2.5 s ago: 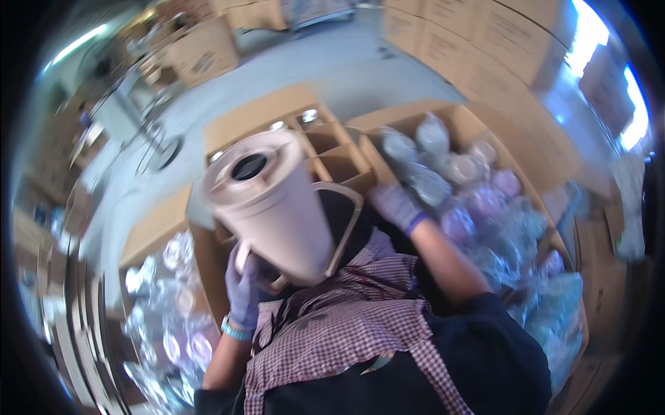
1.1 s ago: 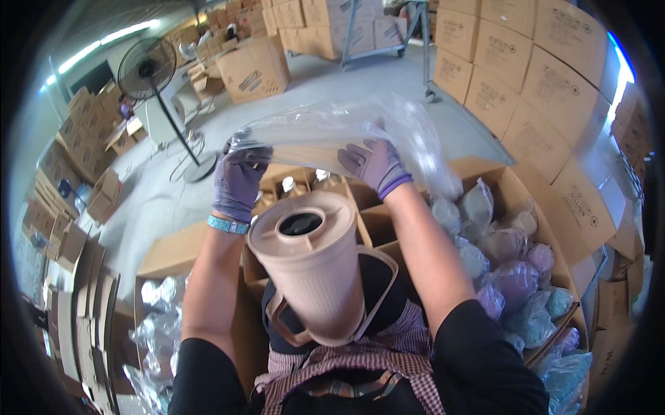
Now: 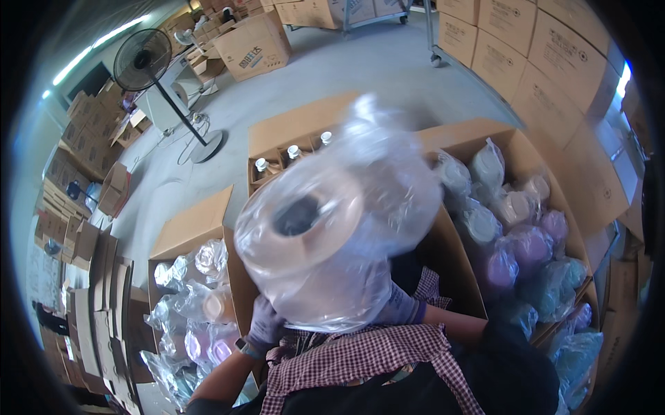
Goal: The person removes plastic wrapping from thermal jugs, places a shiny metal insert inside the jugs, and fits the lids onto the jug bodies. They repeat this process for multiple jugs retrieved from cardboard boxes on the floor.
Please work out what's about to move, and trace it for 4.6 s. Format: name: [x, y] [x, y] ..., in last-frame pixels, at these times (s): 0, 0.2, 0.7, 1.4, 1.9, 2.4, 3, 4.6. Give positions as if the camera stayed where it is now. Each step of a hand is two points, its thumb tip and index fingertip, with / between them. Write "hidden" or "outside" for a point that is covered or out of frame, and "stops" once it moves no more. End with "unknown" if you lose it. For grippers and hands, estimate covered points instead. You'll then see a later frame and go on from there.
beige thermal jug: [317, 249] [317, 234] [386, 166] [538, 169] [517, 157] stops
clear plastic bag: [343, 218] [325, 219] [375, 108] [549, 168] [519, 151] stops
beige thermal jug: [514, 207] [514, 207] [514, 207] [514, 207] [514, 207] [512, 183] [334, 213] [311, 223]
clear plastic bag: [512, 204] [512, 204] [512, 204] [512, 204] [512, 204] [515, 180] [341, 225] [344, 290]
round beige lid with black center: hidden hidden hidden hidden hidden hidden [264, 104] [300, 179]
left hand: [285, 315]/[284, 298] [267, 304]/[269, 286] [332, 178]/[345, 177] [333, 216]/[343, 215] [228, 269]/[231, 256] [251, 254]/[254, 250] [274, 225]/[307, 197] [268, 198]/[277, 167]
right hand: [353, 307]/[354, 263] [346, 309]/[339, 275] [416, 290]/[443, 231] [548, 139]/[553, 139] [532, 232]/[537, 230] [527, 213]/[531, 208] [440, 245]/[430, 213] [328, 159]/[322, 134]

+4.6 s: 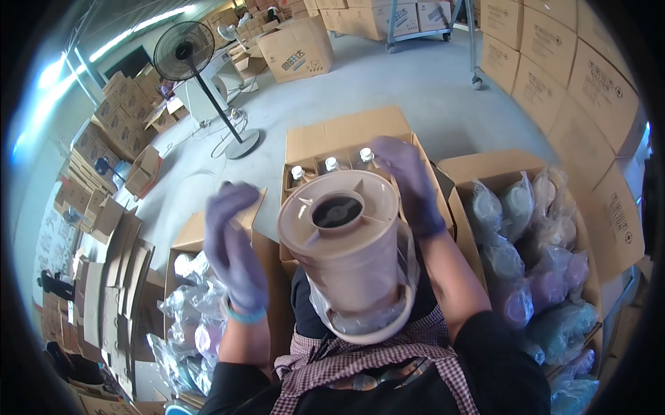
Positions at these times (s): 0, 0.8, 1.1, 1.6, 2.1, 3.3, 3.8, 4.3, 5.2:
beige thermal jug: [350, 259] [350, 259] [350, 259] [350, 259] [350, 259] [350, 259] [350, 259] [350, 259] [348, 244]
round beige lid with black center: [338, 213] [302, 167] [315, 167] [319, 170] [324, 187] [182, 208] [271, 246] [255, 203] [339, 185]
shiny metal insert: hidden hidden hidden hidden hidden [254, 142] [331, 169] [341, 214] hidden
left hand: [304, 230]/[315, 196] [312, 191]/[304, 166] [317, 200]/[308, 176] [306, 199]/[302, 178] [272, 197]/[274, 180] [195, 224]/[204, 188] [271, 218]/[286, 200] [209, 226]/[236, 193] [284, 173]/[323, 176]
right hand: [365, 187]/[361, 160] [312, 163]/[311, 156] [312, 176]/[318, 168] [315, 184]/[312, 178] [311, 185]/[302, 193] [304, 146]/[308, 101] [361, 178]/[362, 132] [333, 225]/[324, 206] [366, 216]/[374, 190]

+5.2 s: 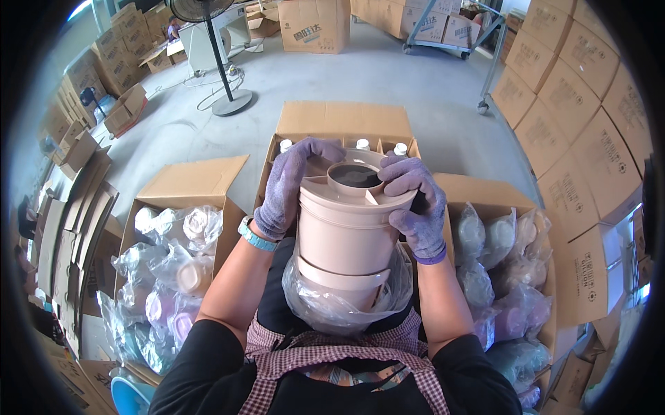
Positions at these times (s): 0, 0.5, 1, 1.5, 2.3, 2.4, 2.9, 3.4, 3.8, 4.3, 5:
beige thermal jug: [346, 244] [349, 238] [362, 249] [340, 245] [337, 320] [348, 305] [336, 311] [319, 364] [287, 300] [472, 255] [507, 278]
clear plastic bag: [343, 309] [343, 309] [343, 309] [343, 309] [320, 335] [317, 339] [312, 337] [322, 374] [290, 307] [470, 257] [508, 274]
round beige lid with black center: [355, 178] [351, 186] [369, 190] [349, 184] [353, 325] [379, 280] [344, 290] [307, 369] [203, 332] [341, 206] hidden
left hand: [299, 148]/[336, 163] [319, 190]/[320, 186] [311, 169]/[323, 163] [298, 168]/[300, 188] [315, 269]/[320, 253] [305, 287]/[312, 262] [262, 325]/[254, 312] [244, 343]/[267, 303] [194, 294]/[197, 266] [310, 221]/[321, 199] [283, 232]/[292, 230]
right hand: [382, 221]/[391, 194] [414, 178]/[380, 187] [417, 217]/[400, 190] [369, 199]/[385, 196] [367, 351]/[361, 319] [389, 314]/[394, 270] [437, 263]/[425, 262] [418, 354]/[412, 315] [324, 324]/[319, 309] [479, 319]/[478, 312] [481, 300]/[484, 298]

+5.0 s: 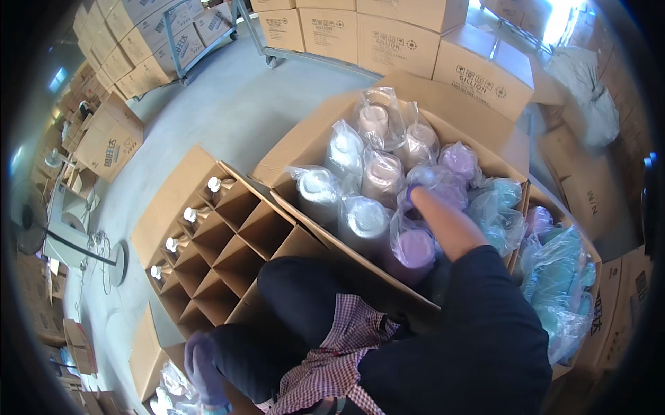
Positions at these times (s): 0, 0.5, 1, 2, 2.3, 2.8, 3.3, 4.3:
beige thermal jug: [419, 143] [419, 143] [423, 129] [253, 322] [218, 361] [214, 357] [224, 345] [224, 345]
clear plastic bag: [418, 135] [412, 145] [438, 135] [278, 382] [284, 378] stops
round beige lid with black center: hidden hidden hidden [208, 296] [189, 305] [176, 314] [142, 268] [164, 297]
left hand: [194, 347]/[199, 338] [185, 372]/[181, 362] [214, 338]/[228, 300] [239, 389]/[224, 363] [160, 368]/[156, 330] [126, 369]/[127, 339] [139, 299]/[109, 282] [164, 324]/[167, 312]
right hand: [400, 206]/[402, 200] [409, 176]/[417, 169] [411, 192]/[407, 166] [304, 341]/[279, 310] [223, 391]/[187, 352] [187, 330]/[164, 292] [148, 233]/[131, 241] [162, 275]/[162, 280]

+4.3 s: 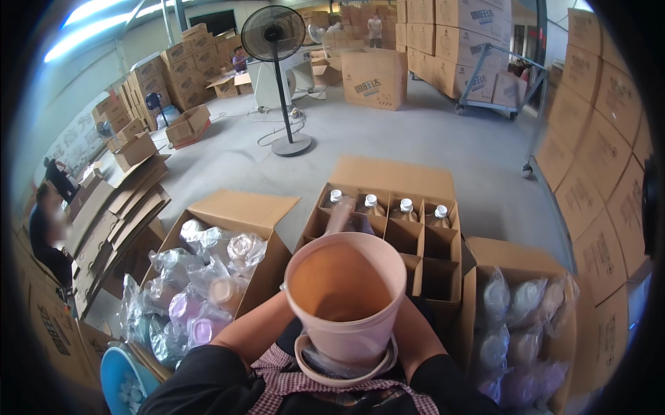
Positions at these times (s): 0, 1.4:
round beige lid with black center: [340, 218] [271, 178]
shiny metal insert: [441, 217] [435, 148]
left hand: [327, 232]/[337, 229] [305, 180]/[326, 155]
right hand: [372, 214]/[361, 213] [466, 171]/[490, 151]

